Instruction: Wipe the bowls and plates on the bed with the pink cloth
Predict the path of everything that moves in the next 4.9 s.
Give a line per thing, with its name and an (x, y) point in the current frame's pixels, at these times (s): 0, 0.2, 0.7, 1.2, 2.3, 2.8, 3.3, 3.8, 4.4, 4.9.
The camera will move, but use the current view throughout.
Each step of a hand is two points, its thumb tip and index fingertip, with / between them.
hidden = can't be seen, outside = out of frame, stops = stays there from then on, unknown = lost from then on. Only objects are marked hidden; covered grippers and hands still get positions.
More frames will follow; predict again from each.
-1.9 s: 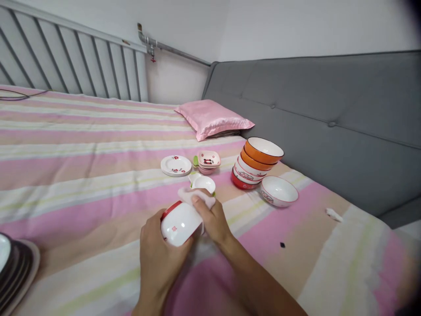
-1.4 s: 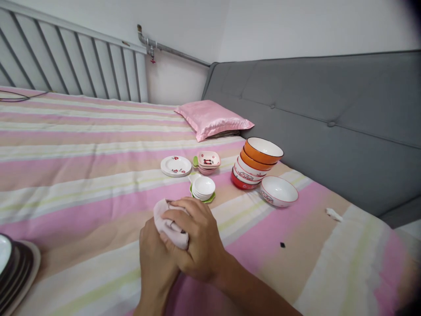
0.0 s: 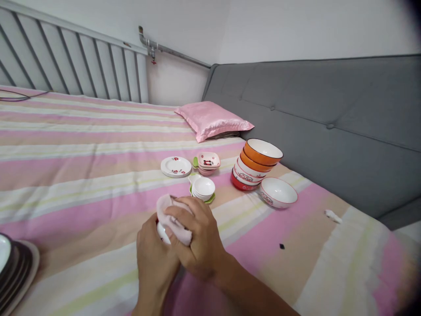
white bowl with red foot and floral print: (170, 228) (174, 227) (184, 222) hidden hidden (188, 227) (191, 226) (191, 226) stops
pale pink cloth: (173, 219) (178, 217) (200, 198) (179, 224) (179, 220) (196, 200) (202, 195) (179, 221) (202, 203) (170, 226)
left hand: (178, 226)/(170, 216) (186, 229)/(175, 211) (187, 237)/(174, 209) (192, 231)/(182, 219) (190, 229)/(180, 215) (195, 236)/(178, 209) (192, 238)/(178, 208) (190, 229)/(181, 217) (191, 235)/(176, 212) (184, 226)/(179, 219)
right hand: (169, 232)/(163, 212) (176, 225)/(169, 208) (199, 198)/(192, 193) (176, 234)/(170, 221) (176, 229)/(171, 218) (195, 201)/(189, 201) (201, 196)/(193, 196) (176, 231)/(170, 220) (198, 197)/(193, 198) (168, 241)/(159, 222)

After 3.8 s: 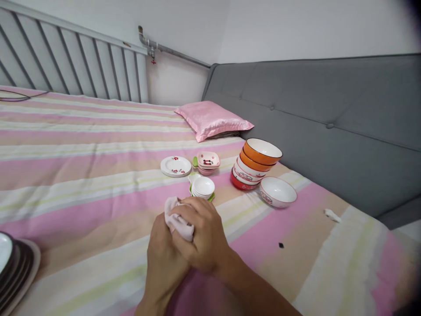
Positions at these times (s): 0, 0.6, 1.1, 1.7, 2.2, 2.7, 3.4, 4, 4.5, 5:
pale pink cloth: (178, 219) (202, 202) (170, 225) (196, 198) (197, 199) (191, 205) (187, 207) (190, 203) (204, 192) (174, 222)
left hand: (190, 228)/(181, 215) (191, 234)/(176, 211) (183, 224)/(179, 218) (189, 245)/(177, 206) (186, 242)/(177, 212) (192, 235)/(181, 216) (190, 236)/(178, 216) (194, 234)/(178, 210) (190, 242)/(182, 208) (186, 230)/(181, 220)
right hand: (175, 230)/(170, 219) (198, 196)/(192, 197) (168, 239)/(159, 220) (197, 195)/(191, 197) (196, 198)/(190, 199) (189, 206)/(184, 206) (186, 211)/(179, 206) (188, 205)/(183, 202) (203, 193)/(196, 193) (171, 235)/(164, 219)

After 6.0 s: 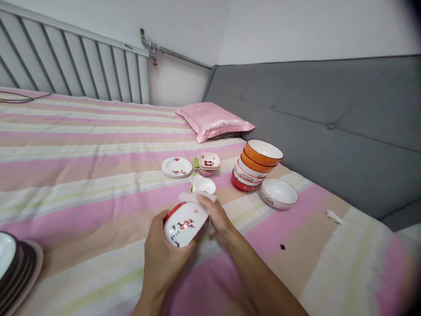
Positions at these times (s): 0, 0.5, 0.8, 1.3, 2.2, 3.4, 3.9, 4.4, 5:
white bowl with red foot and floral print: (185, 225) (187, 224) (189, 224) (190, 223) hidden hidden (187, 225) (173, 225) (156, 220)
pale pink cloth: (201, 203) (176, 227) (173, 220) (204, 202) (178, 222) (172, 230) (208, 215) (203, 227) (192, 229)
left hand: (191, 232)/(175, 211) (185, 226)/(175, 215) (185, 228)/(182, 219) (193, 236)/(180, 209) (188, 228)/(178, 216) (182, 228)/(173, 218) (184, 238)/(179, 206) (166, 223)/(149, 212) (179, 217)/(177, 212)
right hand: (198, 196)/(192, 194) (163, 248)/(165, 221) (174, 235)/(161, 225) (204, 197)/(193, 194) (173, 229)/(166, 221) (159, 259)/(154, 236) (201, 197)/(192, 199) (196, 204)/(190, 204) (186, 213)/(177, 205)

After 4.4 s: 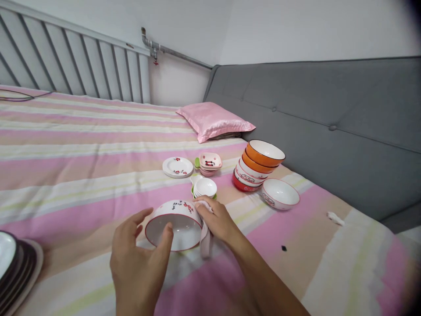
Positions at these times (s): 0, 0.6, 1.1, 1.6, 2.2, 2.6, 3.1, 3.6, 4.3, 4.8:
white bowl with red foot and floral print: (174, 226) (157, 221) (170, 235) (169, 237) (170, 238) (171, 238) (172, 237) (171, 237) (194, 239) (172, 227)
pale pink cloth: (205, 227) (195, 230) (211, 217) (190, 221) (193, 225) (192, 221) (194, 224) (167, 223) (216, 223) (203, 229)
left hand: (168, 224)/(151, 213) (181, 217)/(179, 212) (145, 220)/(153, 213) (150, 222)/(157, 214) (152, 222)/(158, 215) (152, 223)/(158, 216) (154, 222)/(160, 215) (167, 222)/(171, 223) (183, 220)/(190, 232) (134, 224)/(154, 203)
right hand: (198, 204)/(191, 205) (188, 213)/(179, 205) (205, 204)/(197, 195) (190, 223)/(176, 211) (190, 227)/(172, 218) (195, 225)/(180, 217) (193, 223)/(177, 216) (168, 244)/(152, 229) (204, 197)/(195, 193) (205, 198)/(197, 192)

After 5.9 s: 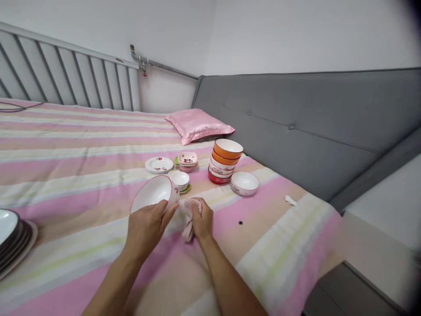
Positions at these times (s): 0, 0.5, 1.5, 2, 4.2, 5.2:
white bowl with red foot and floral print: (155, 199) (194, 242) (201, 273) (203, 274) (199, 240) (199, 252)
pale pink cloth: (190, 218) (228, 260) (229, 290) (229, 290) (215, 268) (192, 271)
left hand: (175, 206)/(162, 221) (212, 263)/(199, 269) outside outside (196, 247)/(198, 238) (190, 241)/(189, 235)
right hand: (195, 201)/(191, 201) (239, 238)/(224, 227) (228, 277)/(220, 260) (231, 274)/(222, 268) (217, 248)/(214, 235) (190, 275)/(180, 248)

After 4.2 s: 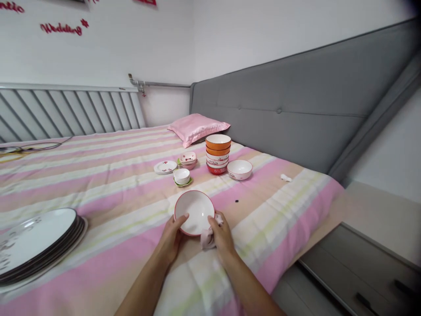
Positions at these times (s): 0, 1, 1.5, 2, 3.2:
pale pink cloth: (210, 233) (189, 233) (185, 241) (194, 235) (192, 235)
right hand: (209, 218)/(208, 211) (187, 235)/(179, 219) (179, 253)/(175, 231) (189, 237)/(185, 226) (192, 242)/(185, 228)

